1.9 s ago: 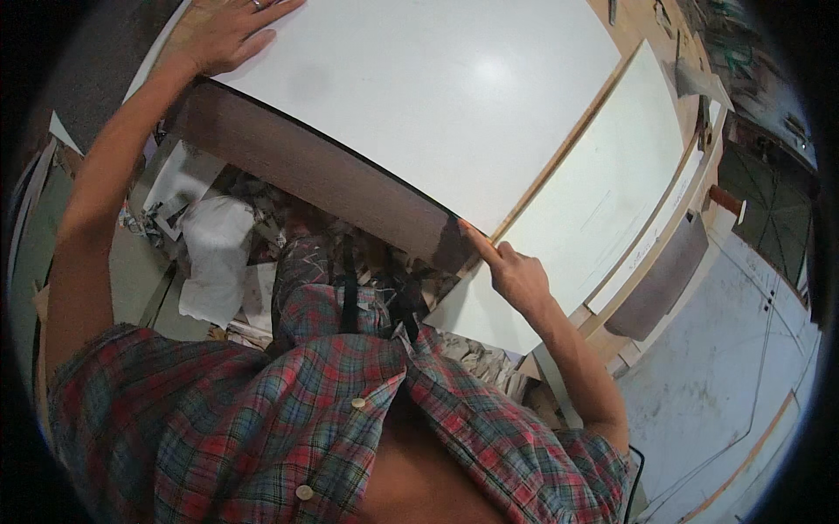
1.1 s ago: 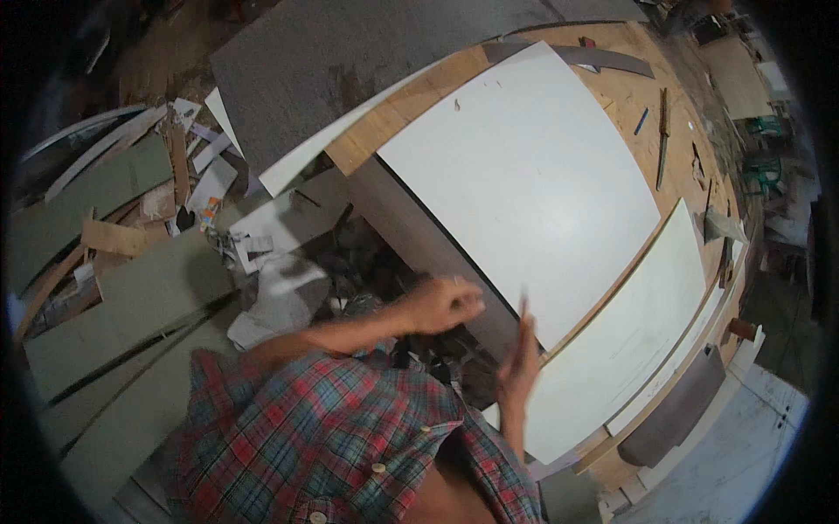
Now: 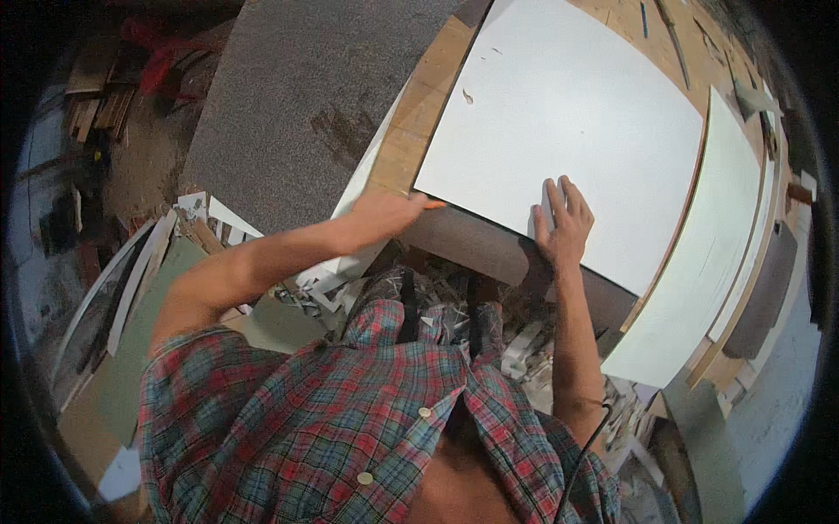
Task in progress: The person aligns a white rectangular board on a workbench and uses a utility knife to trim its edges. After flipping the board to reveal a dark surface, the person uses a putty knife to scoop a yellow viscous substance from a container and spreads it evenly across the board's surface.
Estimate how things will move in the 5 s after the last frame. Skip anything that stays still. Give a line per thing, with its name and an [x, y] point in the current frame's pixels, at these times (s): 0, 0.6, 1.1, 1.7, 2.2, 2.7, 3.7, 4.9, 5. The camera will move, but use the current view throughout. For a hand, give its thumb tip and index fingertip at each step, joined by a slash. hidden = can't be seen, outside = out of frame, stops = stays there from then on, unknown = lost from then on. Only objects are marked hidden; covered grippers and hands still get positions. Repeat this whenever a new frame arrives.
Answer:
orange utility knife: [431, 204] [453, 232] [409, 196] [519, 228] [532, 254] [613, 284] [639, 296] [555, 201] [561, 199]
dark brown laminate strip: [492, 249] [492, 249] [492, 249] [492, 249] [492, 249] [492, 249] [492, 249] [544, 263] [528, 259]
left hand: [408, 213]/[409, 202] [434, 233]/[430, 225] [385, 204]/[393, 193] [498, 231]/[497, 225] [494, 157]/[490, 125] [487, 158]/[488, 123] [486, 152]/[487, 120] [515, 235]/[508, 241] [497, 252]/[493, 252]
right hand: [540, 208]/[550, 182] [539, 207]/[549, 182] [536, 209]/[545, 185] [495, 281]/[526, 240] [543, 271]/[530, 240] [623, 301]/[608, 277] [654, 309]/[641, 291] [567, 210]/[562, 198] [567, 209]/[563, 198]

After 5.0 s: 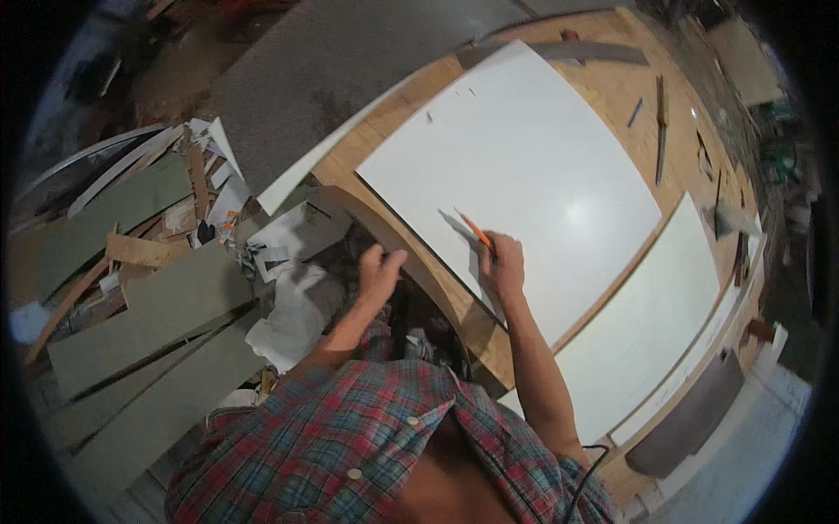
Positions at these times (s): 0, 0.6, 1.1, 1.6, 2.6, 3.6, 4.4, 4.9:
white rectangular board: [518, 183] [518, 183] [518, 183] [534, 188] [603, 130] [641, 142] [598, 144] [562, 189]
orange utility knife: [476, 231] [517, 234] [586, 374] stops
dark brown laminate strip: [426, 272] [368, 288] [327, 120] [342, 55] stops
left hand: [401, 254]/[400, 255] [324, 266]/[327, 251] [299, 22]/[315, 26] [396, 173]/[392, 142] outside outside outside [378, 115]/[362, 88]
right hand: [484, 248]/[483, 235] [513, 253]/[516, 245] [571, 377]/[581, 380] [538, 342]/[552, 350] [705, 378]/[698, 359] [453, 300]/[491, 296] [608, 351]/[607, 304] [566, 335]/[561, 331]

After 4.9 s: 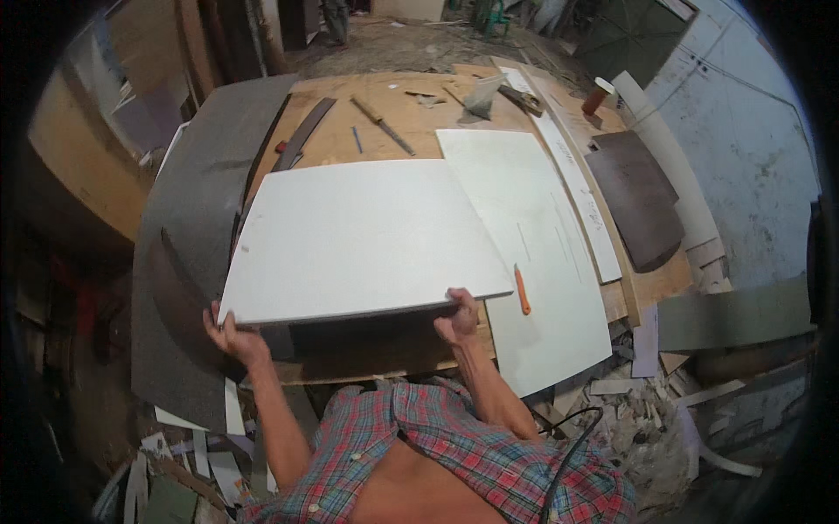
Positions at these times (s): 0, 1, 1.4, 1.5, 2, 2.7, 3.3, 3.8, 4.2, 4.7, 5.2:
white rectangular board: [361, 236] [571, 306] [593, 365] [587, 366] [577, 387] [560, 328] [575, 311] [563, 308] [556, 306] [577, 320] [552, 308]
orange utility knife: [522, 291] hidden hidden hidden hidden [227, 216] [284, 371] [289, 365] [292, 361] [296, 356] [296, 356]
dark brown laminate sheet with grey back: [367, 337] [367, 337] [367, 337] [367, 337] [367, 337] [367, 337] [367, 337] [373, 254] [382, 258] [338, 113] [515, 166]
left hand: [229, 312]/[210, 307] [476, 290]/[478, 281] [517, 300]/[524, 284] [497, 285]/[506, 274] [487, 273]/[493, 267] [232, 223]/[227, 228] [282, 369]/[273, 374] [293, 349]/[280, 351] [316, 313]/[318, 305] [180, 82]/[202, 70] [374, 296]/[375, 259]
right hand: [455, 290]/[451, 292] [584, 403]/[583, 386] [569, 474]/[577, 461] [560, 482]/[569, 468] [531, 509]/[544, 496] [574, 445]/[577, 429] [621, 388]/[613, 377] [607, 384]/[601, 374] [601, 385]/[595, 377] [594, 384]/[585, 373] [565, 351]/[562, 356]

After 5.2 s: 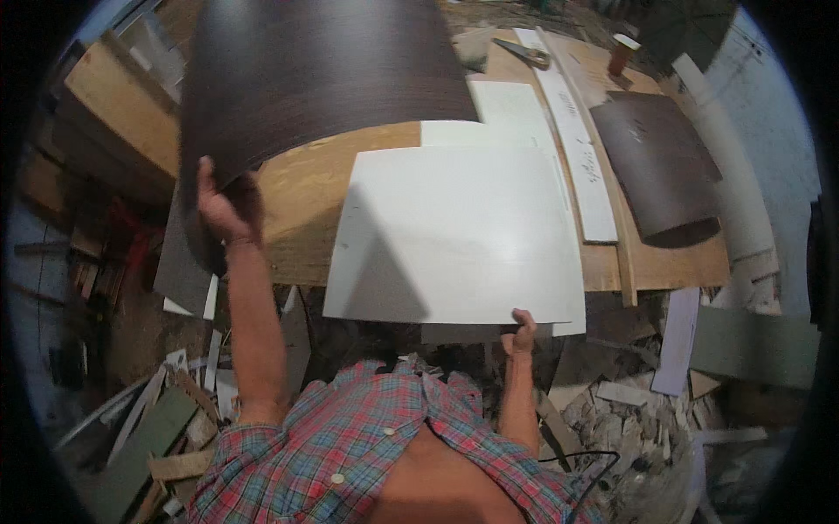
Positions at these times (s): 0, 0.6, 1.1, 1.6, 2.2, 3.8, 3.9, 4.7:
white rectangular board: [452, 229] [369, 258] stops
dark brown laminate sheet with grey back: [321, 72] [414, 208] [399, 211] [408, 208] [413, 214] [408, 214] stops
left hand: [200, 160]/[212, 144] [381, 273]/[394, 271] [371, 324]/[372, 297] [374, 303]/[378, 275] [376, 312]/[379, 280] [346, 286]/[358, 250] [348, 282]/[356, 248] [343, 262]/[350, 247]
right hand: [520, 310]/[516, 315] [490, 285]/[478, 287] [409, 333]/[425, 314] [383, 303]/[399, 279] [462, 304]/[482, 290] [402, 302]/[407, 287] [402, 303]/[409, 287] [400, 298]/[404, 280]

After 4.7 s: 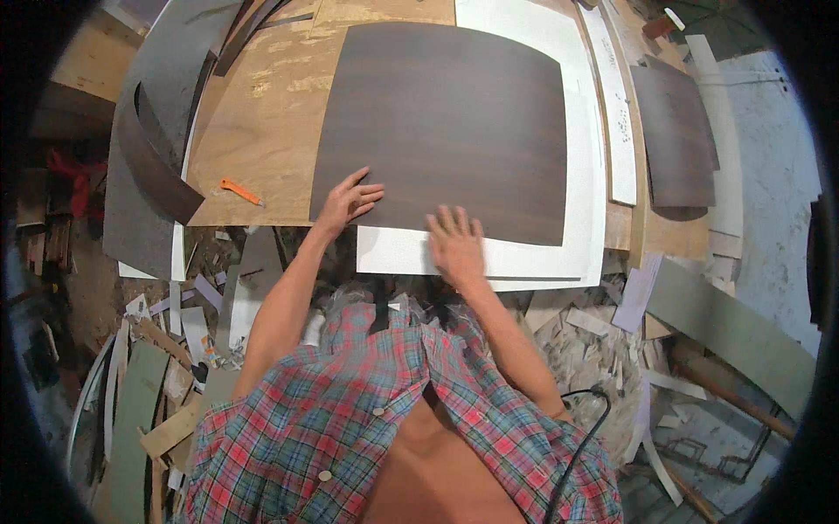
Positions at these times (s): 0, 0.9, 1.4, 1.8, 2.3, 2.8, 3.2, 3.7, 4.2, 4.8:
dark brown laminate sheet with grey back: [443, 128] [481, 136] [497, 72] [534, 119] [439, 196] [459, 187] [438, 186] [389, 179] [398, 167] [401, 174]
pale green-white laminate sheet: [590, 138] [590, 138] [590, 138] [590, 138] [590, 138] [626, 68] [727, 286] [738, 316] [696, 475] [553, 387]
left hand: [360, 191]/[364, 169] [318, 222]/[316, 189] [264, 165]/[265, 151] outside/[230, 2] [263, 265]/[266, 264] [362, 272]/[378, 258] [322, 268]/[336, 255] [293, 262]/[303, 253] [303, 250]/[312, 242] [260, 275]/[237, 265]
right hand: [432, 239]/[436, 216] [576, 237]/[587, 218] [702, 277]/[713, 276] unknown

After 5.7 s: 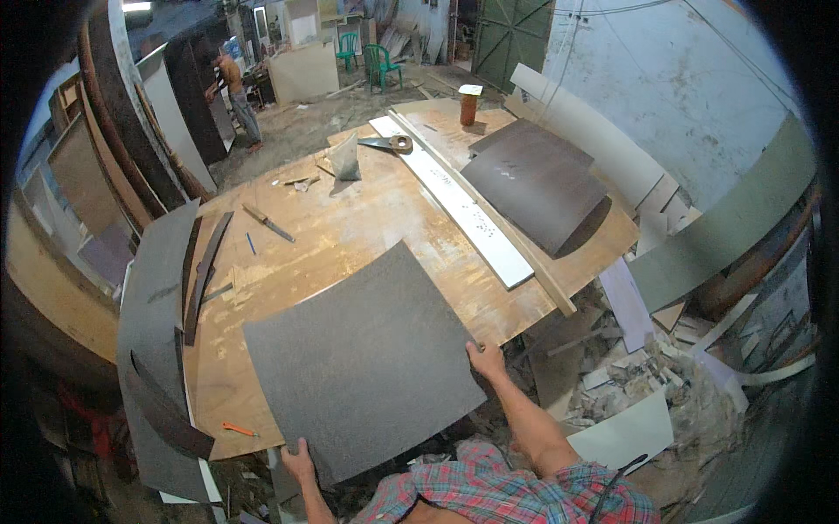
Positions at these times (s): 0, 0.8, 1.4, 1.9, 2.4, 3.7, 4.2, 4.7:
white rectangular board: hidden [380, 249] [447, 256] stops
dark brown laminate sheet with grey back: [361, 360] [398, 326] [375, 313] stops
orange-brown glue container: [468, 109] [468, 109] [468, 109] [468, 109] [468, 109] [468, 99] [415, 199] [389, 335]
white glue-stained spreader card: [471, 89] [471, 89] [471, 89] [471, 89] [471, 89] [461, 75] [415, 149] [357, 309]
left hand: [301, 434]/[283, 435] [299, 392]/[281, 396] [383, 211]/[374, 190] [475, 131]/[459, 125] [474, 119]/[452, 115] [471, 100]/[458, 90] [417, 208]/[384, 198] [387, 327]/[360, 328]
right hand: [470, 342]/[482, 341] [506, 313]/[513, 309] [601, 254]/[605, 253] [601, 265]/[603, 264] [593, 238]/[595, 238] [593, 227]/[595, 228] [601, 250]/[604, 250] [606, 238]/[608, 237]

